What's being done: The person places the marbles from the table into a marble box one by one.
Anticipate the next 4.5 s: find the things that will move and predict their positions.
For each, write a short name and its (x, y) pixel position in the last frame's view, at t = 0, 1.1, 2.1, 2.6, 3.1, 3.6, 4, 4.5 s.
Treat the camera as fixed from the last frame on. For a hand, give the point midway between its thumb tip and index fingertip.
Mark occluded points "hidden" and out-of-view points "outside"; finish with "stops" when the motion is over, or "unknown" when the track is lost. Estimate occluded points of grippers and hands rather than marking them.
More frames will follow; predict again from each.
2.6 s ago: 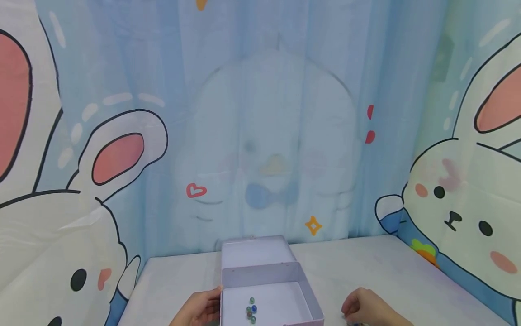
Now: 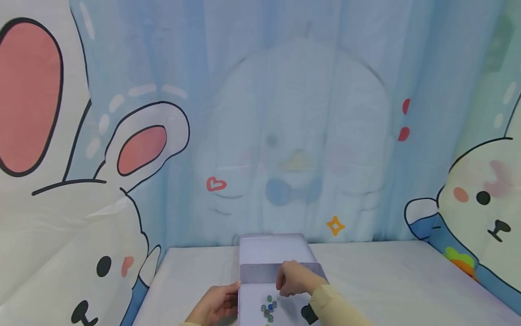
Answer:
dark amber glass marble: outside outside outside hidden hidden hidden (279, 298) (273, 302)
right hand: (295, 288) (384, 301) (397, 325) (406, 304) (332, 269) (299, 289) (293, 289) (310, 276)

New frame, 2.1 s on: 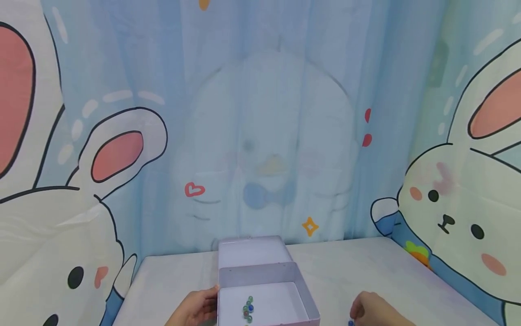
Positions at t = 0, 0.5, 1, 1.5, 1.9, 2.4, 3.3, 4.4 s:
dark amber glass marble: (357, 323) hidden hidden hidden (258, 297) (252, 301) stops
right hand: (365, 313) (372, 293) (307, 265) (277, 287) (272, 287) (287, 273) (370, 304) (376, 301)

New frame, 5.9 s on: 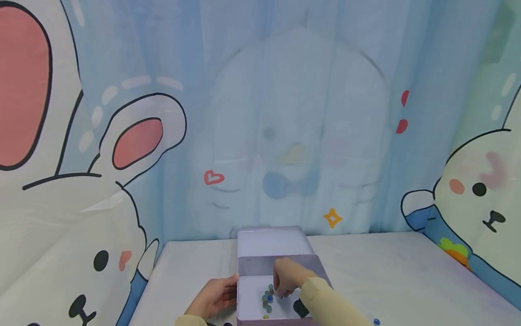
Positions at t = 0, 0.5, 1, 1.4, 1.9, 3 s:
right hand: (293, 289) (294, 287) (331, 267) (376, 281) (384, 308) (367, 274)

